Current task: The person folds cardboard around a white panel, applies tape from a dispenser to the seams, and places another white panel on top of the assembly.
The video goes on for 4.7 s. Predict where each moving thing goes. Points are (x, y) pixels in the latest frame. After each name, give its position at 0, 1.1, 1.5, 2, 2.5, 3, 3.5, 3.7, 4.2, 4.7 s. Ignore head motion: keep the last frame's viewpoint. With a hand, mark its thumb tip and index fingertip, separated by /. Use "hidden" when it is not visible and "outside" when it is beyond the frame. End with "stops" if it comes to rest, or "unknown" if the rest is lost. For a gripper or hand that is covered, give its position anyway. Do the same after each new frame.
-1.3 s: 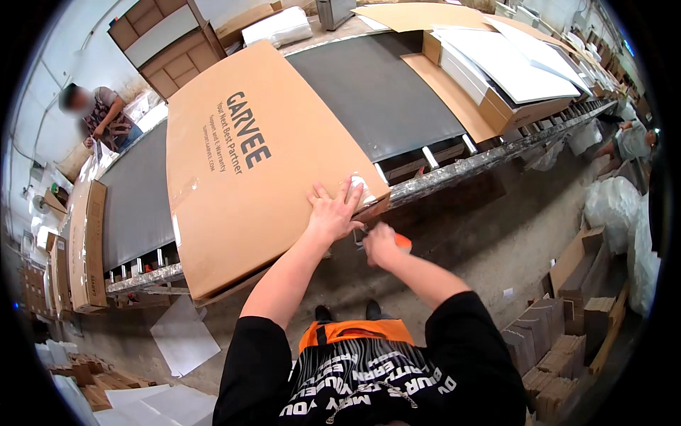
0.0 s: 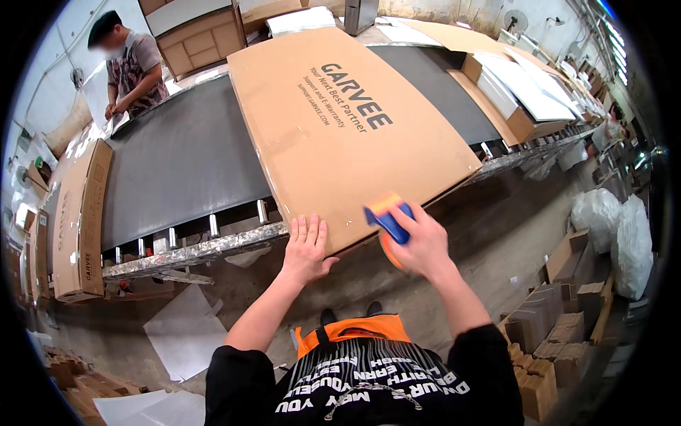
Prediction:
large GARVEE cardboard box: (335, 128) (359, 132) (352, 138) (409, 122) (368, 133) (346, 139) (347, 152) (349, 154) (352, 167) (356, 168)
orange and blue tape dispenser: (390, 226) (483, 227) (489, 190) (436, 232) (400, 237) (268, 303) (256, 273) (317, 304) (266, 264) (319, 282)
left hand: (334, 261)/(323, 223) (316, 264)/(300, 233) (306, 271)/(288, 239) (443, 205)/(456, 194) (437, 199)/(437, 195) (332, 261)/(335, 251) (296, 258)/(329, 258) (294, 258)/(341, 252) (293, 263)/(341, 250) (288, 259)/(334, 254)
right hand: (393, 236)/(394, 213) (487, 223)/(483, 210) (493, 190)/(483, 186) (438, 228)/(437, 215) (406, 240)/(417, 227) (270, 307)/(290, 292) (257, 279)/(270, 265) (317, 306)/(337, 291) (257, 266)/(269, 256) (317, 289)/(332, 274)

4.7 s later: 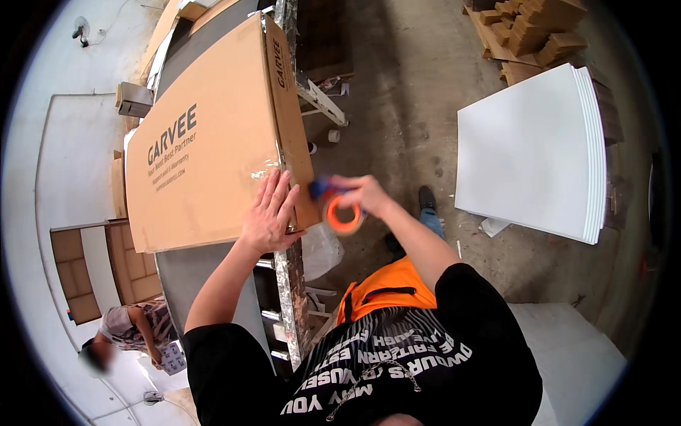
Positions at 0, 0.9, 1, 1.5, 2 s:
large GARVEE cardboard box: (210, 149) (200, 138) (198, 142) (192, 136) (192, 110)
orange and blue tape dispenser: (338, 206) (425, 174) (437, 157) (414, 103) (362, 50)
left hand: (300, 234)/(296, 186) (306, 196)/(299, 185) (305, 200)/(298, 193) (263, 65)/(223, 52) (283, 85)/(255, 68)
right hand: (345, 210)/(334, 188) (424, 186)/(418, 165) (437, 166)/(434, 144) (415, 110)/(413, 93) (366, 52)/(360, 42)

